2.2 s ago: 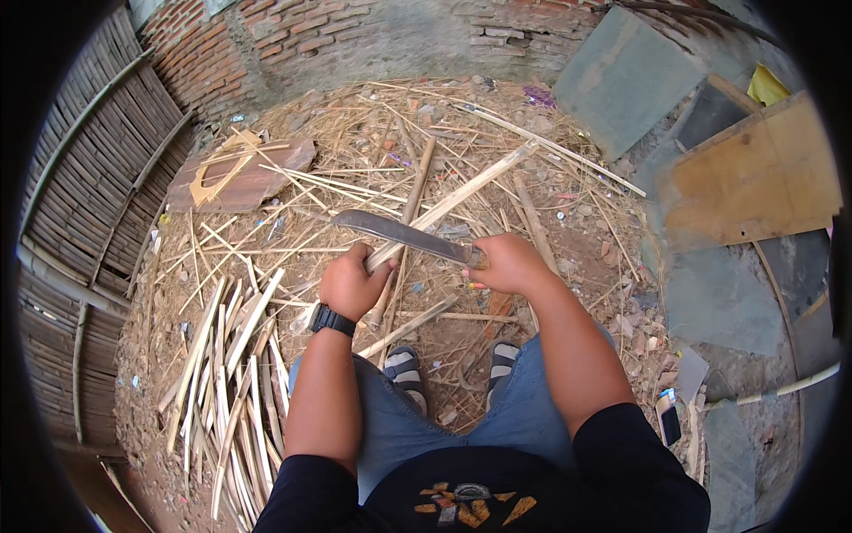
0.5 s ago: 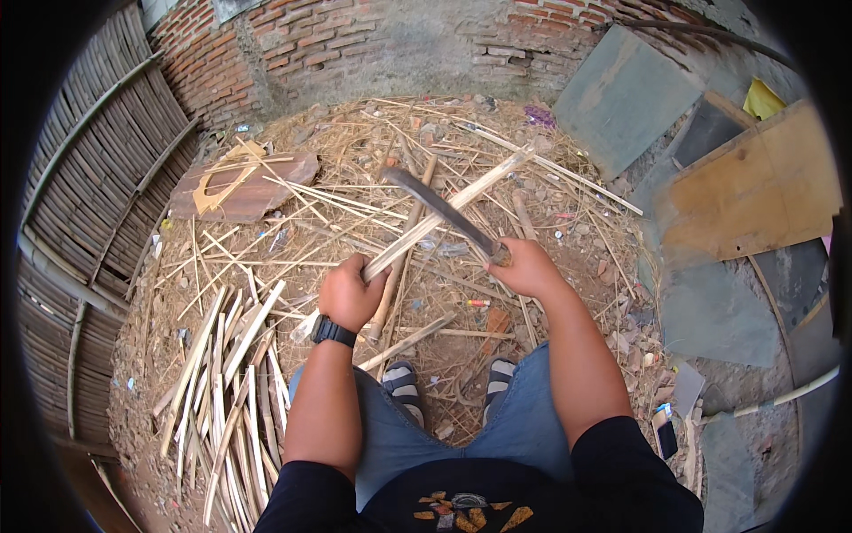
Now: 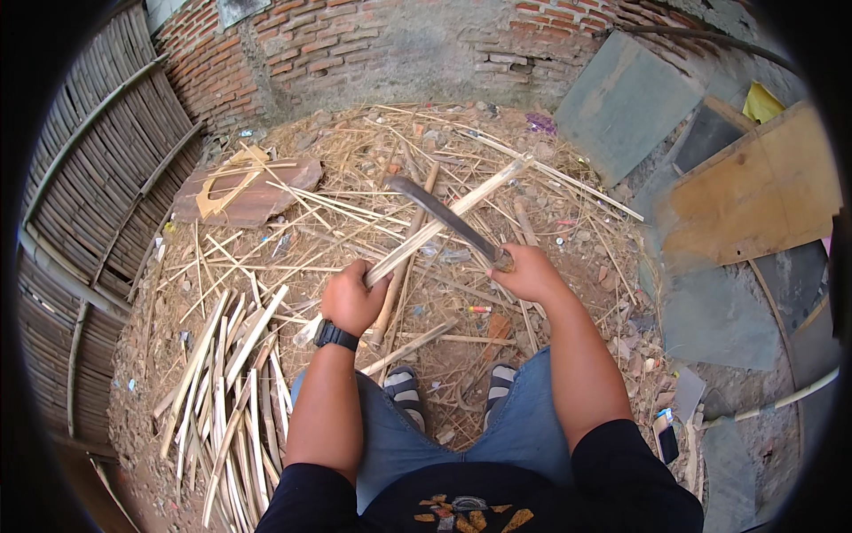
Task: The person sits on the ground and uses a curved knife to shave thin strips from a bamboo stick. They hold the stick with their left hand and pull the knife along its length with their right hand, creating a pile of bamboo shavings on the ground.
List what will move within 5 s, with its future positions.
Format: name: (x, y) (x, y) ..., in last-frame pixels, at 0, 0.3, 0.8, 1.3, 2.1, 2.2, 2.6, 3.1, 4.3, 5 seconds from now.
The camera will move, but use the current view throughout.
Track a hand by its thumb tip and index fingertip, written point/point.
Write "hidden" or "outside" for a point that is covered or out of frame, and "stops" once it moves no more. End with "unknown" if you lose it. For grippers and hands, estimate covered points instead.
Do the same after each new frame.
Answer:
curved knife: (453, 220) (479, 199) (443, 233) (440, 236) (439, 238) (459, 218) (452, 221) (453, 222) (437, 240) (460, 223)
split bamboo stick: (421, 239) (420, 241) (421, 245) (417, 249) (427, 259) (426, 255) (422, 250) (424, 249) (429, 269) (427, 261)
left hand: (390, 275)/(369, 277) (391, 277)/(370, 276) (393, 279)/(372, 280) (394, 281)/(372, 281) (402, 288)/(379, 288) (401, 286)/(378, 286) (398, 282)/(375, 284) (397, 283)/(375, 283) (404, 294)/(383, 291) (402, 290)/(379, 287)

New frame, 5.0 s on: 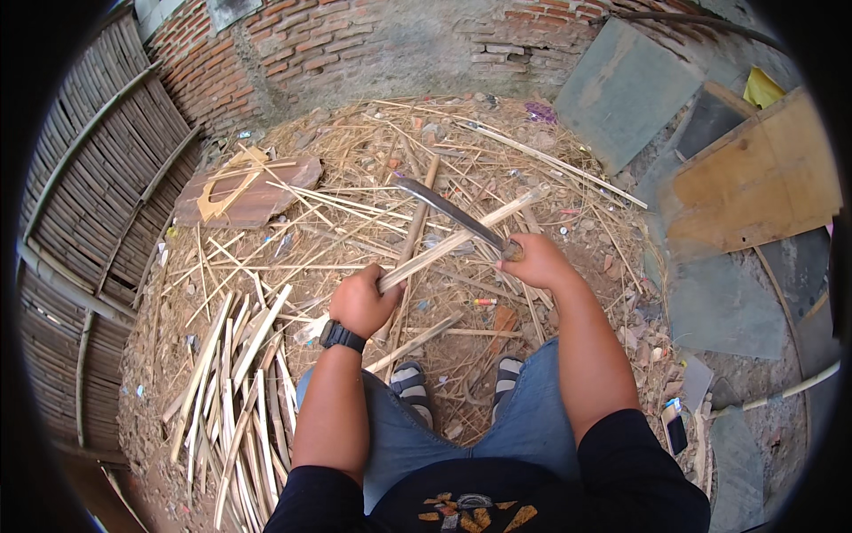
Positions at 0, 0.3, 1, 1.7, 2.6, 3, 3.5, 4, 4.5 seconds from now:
curved knife: (461, 216) (434, 239) (448, 220) (447, 219) (421, 257) (420, 257) (423, 276) (449, 231) (440, 228)
split bamboo stick: (429, 256) (425, 254) (423, 250) (421, 250) (424, 278) (422, 279) (419, 296) (423, 267) (421, 252)
left hand: (404, 286)/(381, 283) (398, 284)/(376, 284) (396, 281)/(374, 283) (397, 281)/(373, 286) (411, 299)/(388, 294) (412, 298)/(388, 294) (415, 311)/(391, 303) (411, 299)/(385, 291) (396, 281)/(372, 287)
right hand: (499, 264)/(506, 242) (490, 275)/(496, 253) (493, 268)/(502, 244) (488, 268)/(498, 247) (470, 294)/(479, 275) (470, 294)/(479, 275) (470, 307)/(476, 288) (494, 278)/(499, 260) (491, 273)/(497, 251)

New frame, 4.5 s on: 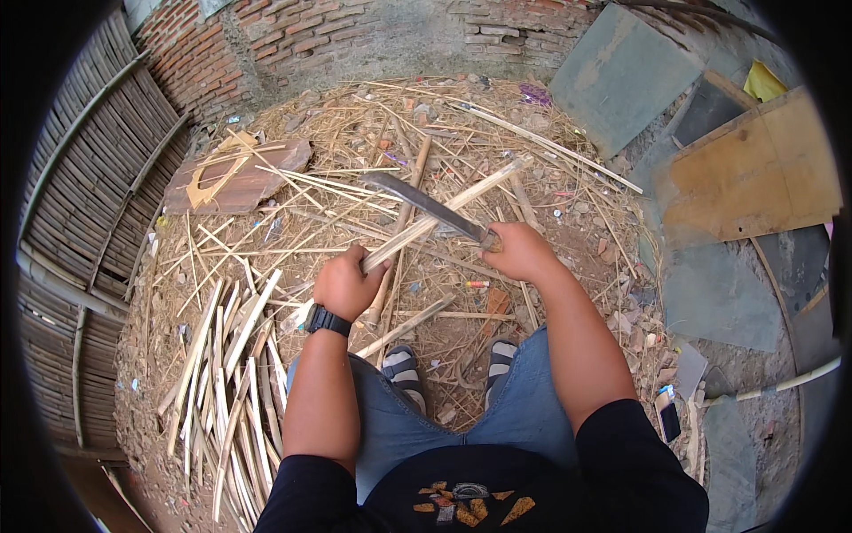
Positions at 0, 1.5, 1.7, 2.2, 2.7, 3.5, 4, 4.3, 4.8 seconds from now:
curved knife: (433, 208) (460, 183) (441, 203) (434, 208) (418, 259) (414, 234) (441, 202) (412, 229) (409, 233)
split bamboo stick: (413, 233) (409, 233) (413, 234) (412, 237) (412, 282) (413, 251) (413, 238) (409, 232) (412, 227)
left hand: (387, 263)/(362, 269) (387, 263)/(363, 266) (385, 265)/(363, 269) (388, 267)/(365, 269) (407, 296)/(382, 289) (397, 271)/(372, 273) (390, 267)/(368, 267) (388, 262)/(366, 264) (386, 260)/(365, 262)
right hand: (485, 255)/(491, 232) (493, 243)/(502, 222) (484, 252)/(493, 227) (481, 258)/(490, 234) (467, 290)/(472, 270) (472, 268)/(485, 244) (487, 255)/(494, 231) (478, 264)/(482, 242) (475, 266)/(479, 247)

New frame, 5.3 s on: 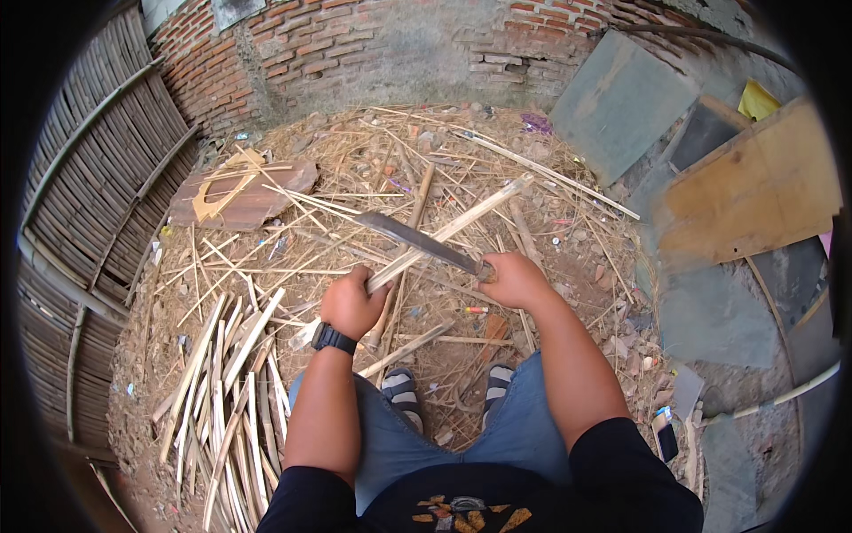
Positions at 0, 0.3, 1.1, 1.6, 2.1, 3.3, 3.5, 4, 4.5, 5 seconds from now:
curved knife: (425, 243) (459, 204) (442, 228) (428, 241) (424, 251) (415, 269) (413, 271) (411, 273) (411, 278) (419, 293)
split bamboo stick: (415, 252) (414, 249) (415, 257) (417, 261) (419, 273) (414, 289) (412, 292) (411, 294) (411, 300) (413, 310)
left hand: (387, 285)/(367, 287) (386, 285)/(364, 287) (387, 287)/(367, 288) (392, 289)/(370, 290) (398, 298)/(377, 296) (402, 308)/(380, 302) (400, 310)/(379, 304) (399, 311)/(379, 305) (400, 314)/(380, 306) (405, 321)/(386, 312)
right hand: (479, 284)/(484, 266) (494, 263)/(501, 245) (483, 279)/(488, 256) (476, 287)/(482, 267) (471, 290)/(477, 271) (464, 305)/(469, 287) (461, 307)/(467, 290) (459, 309)/(466, 295) (458, 315)/(466, 297) (461, 326)/(467, 310)

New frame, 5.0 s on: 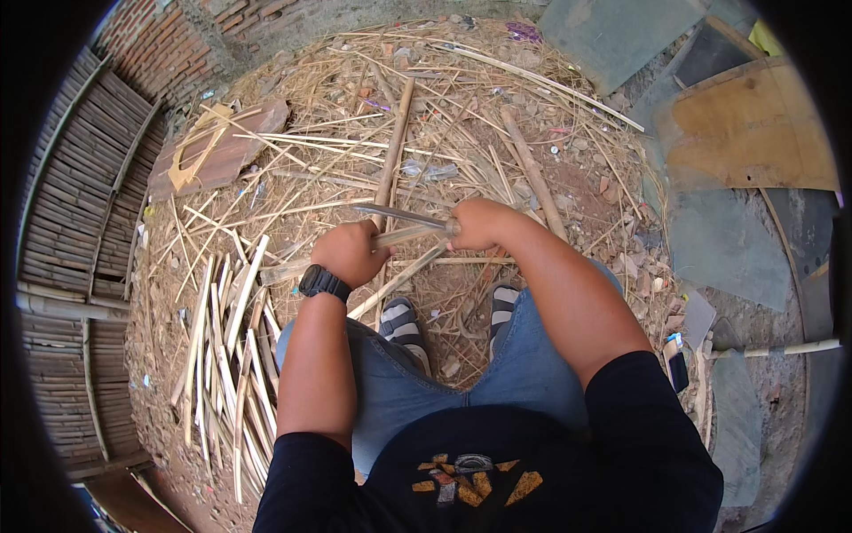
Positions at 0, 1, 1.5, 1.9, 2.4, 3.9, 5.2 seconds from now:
curved knife: (406, 216) (420, 133) (463, 96) (420, 134) (410, 151) (415, 136) (404, 165)
split bamboo stick: (399, 236) (389, 161) (393, 165) (390, 160) (389, 161) (391, 162) (391, 168)
left hand: (392, 250)/(370, 242) (361, 206)/(339, 221) (361, 210)/(336, 223) stops
right hand: (456, 248)/(462, 229) (473, 192)/(479, 174) (490, 162)/(502, 147) (473, 191)/(479, 176) (469, 198)/(475, 179) (469, 193)/(471, 173) (463, 206)/(467, 185)

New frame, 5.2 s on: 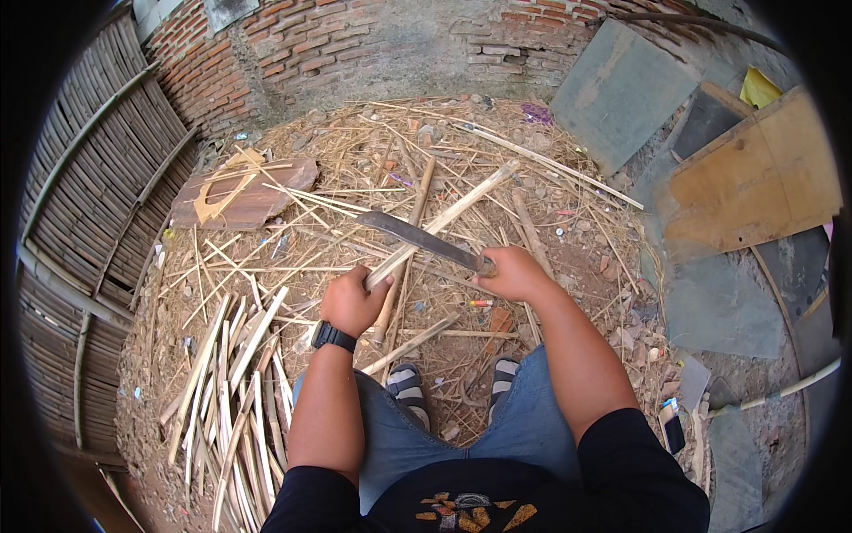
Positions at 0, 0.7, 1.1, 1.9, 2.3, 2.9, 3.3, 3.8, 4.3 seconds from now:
curved knife: (427, 241) (408, 270) (409, 271) (408, 275) (408, 275) (407, 276) stops
split bamboo stick: (417, 243) (424, 274) (425, 274) (423, 280) (424, 279) (423, 283) (422, 288) stops
left hand: (390, 280)/(368, 286) (408, 297)/(384, 294) (408, 297)/(384, 295) (411, 300)/(383, 299) (410, 301)/(384, 299) (411, 304)/(386, 298) stops
right hand: (476, 282)/(481, 264) (466, 300)/(466, 280) (467, 300)/(467, 281) (466, 304)/(467, 283) (466, 304)/(466, 283) (464, 306)/(465, 285) stops

